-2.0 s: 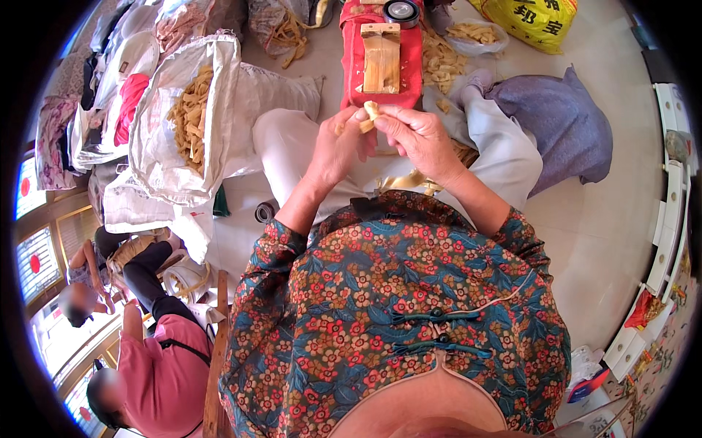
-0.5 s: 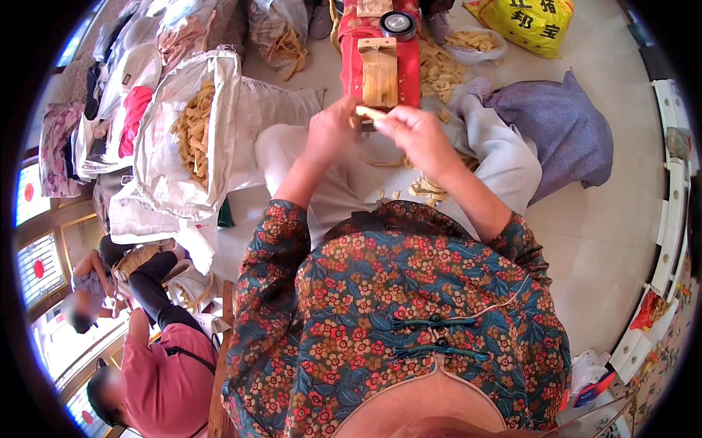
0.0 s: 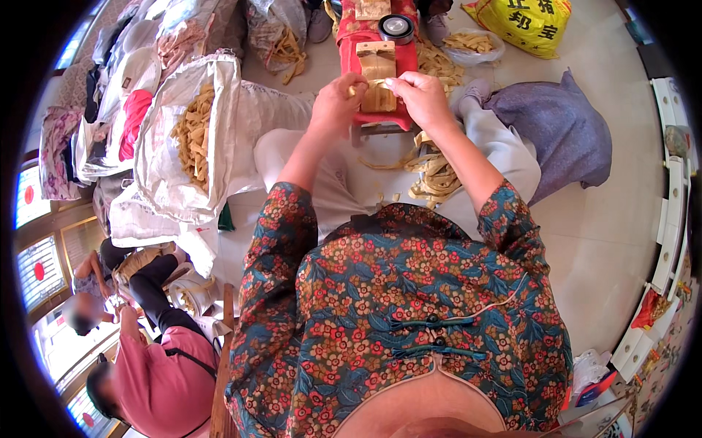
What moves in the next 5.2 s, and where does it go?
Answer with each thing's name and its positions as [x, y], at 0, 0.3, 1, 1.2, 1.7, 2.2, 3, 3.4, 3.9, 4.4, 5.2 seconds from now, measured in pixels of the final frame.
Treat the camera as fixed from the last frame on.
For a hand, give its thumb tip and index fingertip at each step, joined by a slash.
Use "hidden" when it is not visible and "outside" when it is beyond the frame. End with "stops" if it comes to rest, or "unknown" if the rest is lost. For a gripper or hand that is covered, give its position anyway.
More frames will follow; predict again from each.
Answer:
knotted yellow tofu skin strip pieces: [371, 87] [370, 102] [366, 153] [369, 149] [363, 158] [365, 147] [379, 142] [378, 165] [365, 133] [369, 85] [346, 126]
left hand: [364, 86]/[364, 83] [363, 104]/[351, 102] [379, 159]/[386, 160] [367, 158]/[368, 151] [365, 151]/[366, 133] [368, 143]/[369, 137] [366, 132]/[372, 153] [372, 160]/[379, 135] [360, 128]/[366, 114] [344, 108]/[354, 116] [362, 125]/[363, 123]
right hand: [391, 81]/[397, 93] [399, 100]/[405, 106] [365, 157]/[371, 153] [373, 139]/[378, 145] [366, 144]/[367, 151] [378, 150]/[377, 146] [411, 110]/[412, 117] [382, 142]/[385, 149] [377, 139]/[380, 145] [389, 110]/[393, 111] [389, 153]/[388, 152]

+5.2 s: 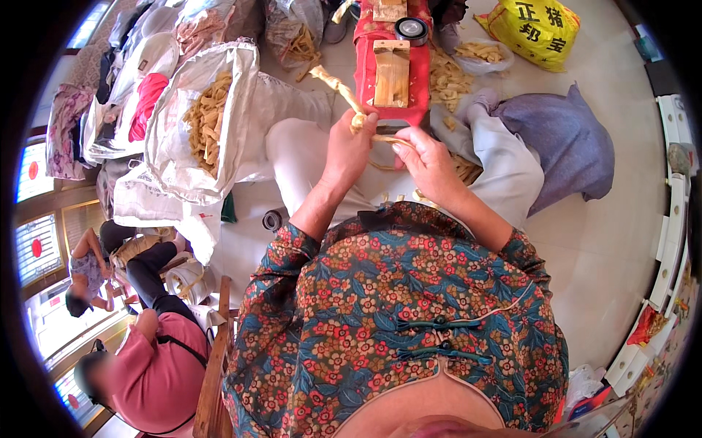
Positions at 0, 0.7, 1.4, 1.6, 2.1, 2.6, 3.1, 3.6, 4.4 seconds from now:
knotted yellow tofu skin strip pieces: [358, 118] [383, 141] [380, 138] [378, 134] [383, 133] [389, 139] [378, 121] [377, 83] [376, 114]
left hand: [374, 118]/[373, 118] [381, 135]/[385, 115] [386, 134]/[390, 124] [380, 132]/[382, 126] [392, 137]/[391, 136] [376, 140]/[384, 113] [374, 117]/[378, 108] [378, 87]/[379, 83] [361, 101]/[373, 110]
right hand: [398, 146]/[397, 145] [402, 118]/[394, 129] [398, 144]/[389, 141] [397, 143]/[389, 143] [422, 115]/[426, 116] [401, 115]/[406, 121] [387, 117]/[394, 115] [403, 81]/[406, 85] [405, 103]/[396, 96]

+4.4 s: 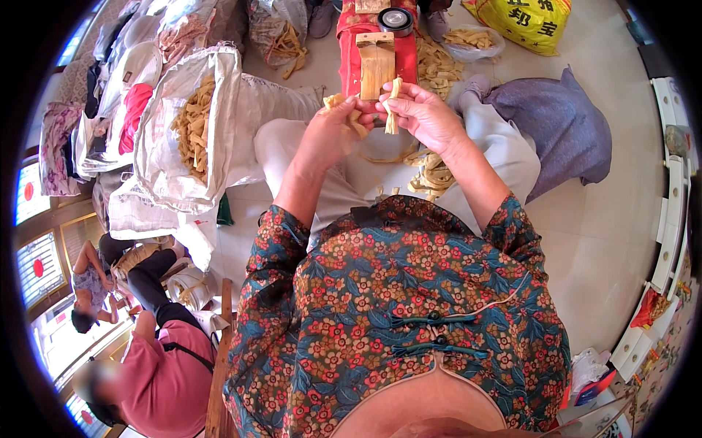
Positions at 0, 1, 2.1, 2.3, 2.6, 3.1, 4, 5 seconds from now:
knotted yellow tofu skin strip pieces: [364, 109] [345, 118] [344, 67] [349, 67] [342, 69] [249, 105] hidden hidden
long yellow tofu skin strip: [383, 160] [383, 160] [383, 160] [383, 160] [383, 160] [383, 160] [383, 160] [399, 165]
left hand: [348, 96]/[361, 106] [354, 103]/[365, 100] [363, 75]/[356, 74] [367, 74]/[359, 73] [356, 71]/[354, 71] [248, 95]/[250, 82] [383, 177]/[385, 174] [398, 164]/[386, 172]
right hand: [394, 96]/[384, 90] [385, 96]/[376, 105] [388, 131]/[385, 136] [393, 136]/[389, 140] [389, 140]/[386, 145] [396, 149]/[392, 152] [415, 139]/[416, 139] [402, 160]/[405, 159]

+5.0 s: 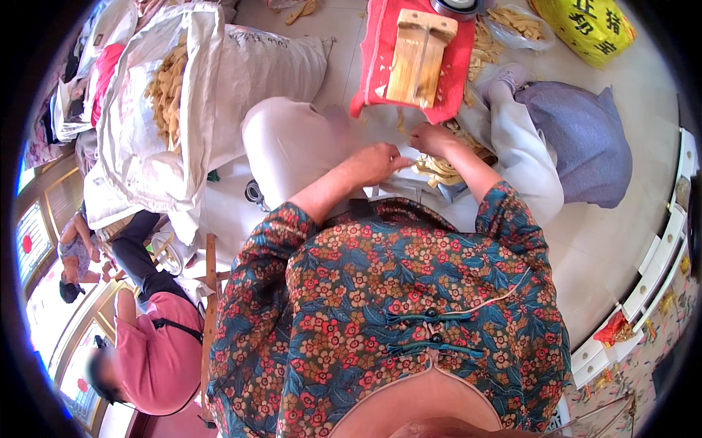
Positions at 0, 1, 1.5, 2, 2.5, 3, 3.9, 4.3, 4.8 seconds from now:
long yellow tofu skin strip: [410, 153] [413, 159] [416, 166] [423, 156] [392, 171] [391, 169] [414, 184] [384, 168] [411, 101]
left hand: [411, 160]/[394, 161] [382, 155]/[405, 112] [384, 131]/[412, 139] [407, 156]/[407, 148] [385, 144]/[398, 128] [393, 133]/[394, 124] [408, 163]/[419, 139] [380, 141]/[383, 132] [388, 90]/[394, 81]
right hand: [414, 143]/[416, 140] [384, 177]/[386, 155] [377, 191]/[382, 179] [420, 146]/[421, 148] [393, 177]/[403, 161] [410, 165]/[402, 141] [433, 137]/[431, 143] [407, 166]/[409, 161] [433, 101]/[434, 106]

